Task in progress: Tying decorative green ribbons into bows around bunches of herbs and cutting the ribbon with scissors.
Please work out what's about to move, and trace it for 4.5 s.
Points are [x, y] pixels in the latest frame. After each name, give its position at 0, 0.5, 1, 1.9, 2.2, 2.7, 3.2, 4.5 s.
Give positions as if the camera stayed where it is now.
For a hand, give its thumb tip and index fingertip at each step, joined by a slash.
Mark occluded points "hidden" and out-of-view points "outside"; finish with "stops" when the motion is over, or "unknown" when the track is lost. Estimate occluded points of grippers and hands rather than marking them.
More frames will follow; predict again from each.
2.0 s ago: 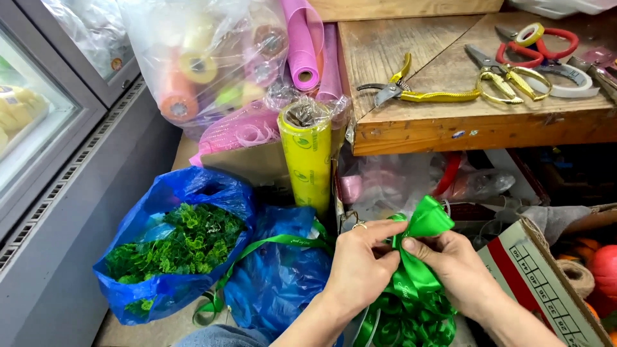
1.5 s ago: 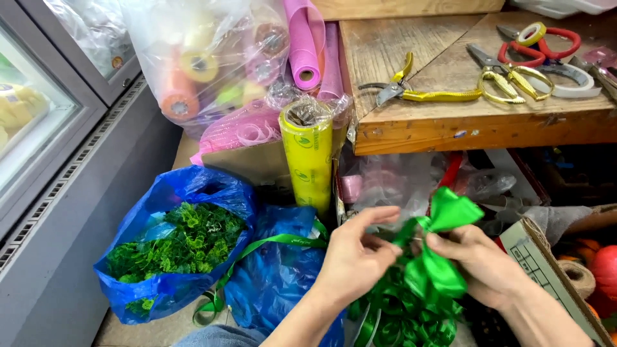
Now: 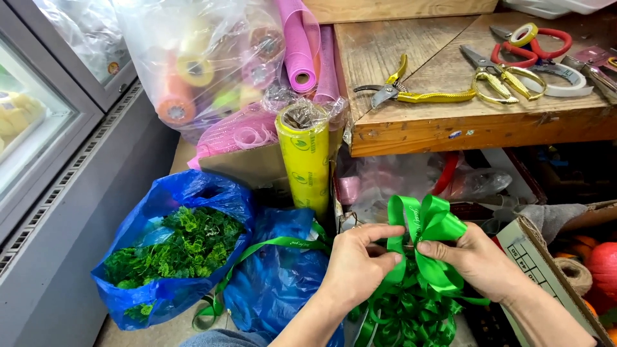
green satin ribbon bow: [420, 241] [418, 240] [421, 238] [421, 240] [420, 247] [552, 170] [398, 335] [416, 235]
left hand: [398, 258]/[405, 231] [396, 254]/[400, 228] [404, 255]/[405, 224] [409, 262]/[405, 227] [407, 266]/[414, 226] [412, 267]/[412, 253] [371, 203]/[371, 184] [378, 234]/[360, 218]
right hand: [417, 246]/[423, 250] [411, 247]/[405, 239] [415, 244]/[408, 238] [410, 246]/[400, 232] [406, 249]/[394, 234] [531, 173]/[543, 164] [415, 321]/[392, 297] [411, 235]/[401, 237]

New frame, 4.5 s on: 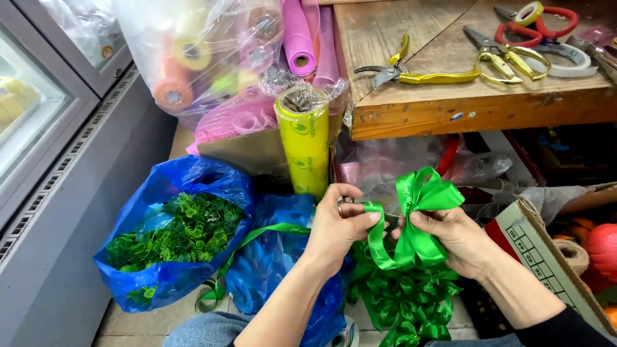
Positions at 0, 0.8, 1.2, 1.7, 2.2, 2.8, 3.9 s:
green satin ribbon bow: [416, 216] [419, 215] [411, 217] [410, 228] [404, 223] [377, 216] [265, 200]
left hand: [378, 215]/[361, 200] [396, 229]/[394, 202] [392, 226]/[392, 201] [383, 239]/[401, 205] [401, 223]/[390, 224] [379, 215]/[370, 203] [267, 187]/[258, 193]
right hand: [411, 216]/[401, 219] [415, 215]/[400, 217] [405, 218]/[396, 211] [391, 227]/[385, 223] [393, 222]/[388, 221] [383, 208]/[379, 205] [351, 188]/[341, 181]

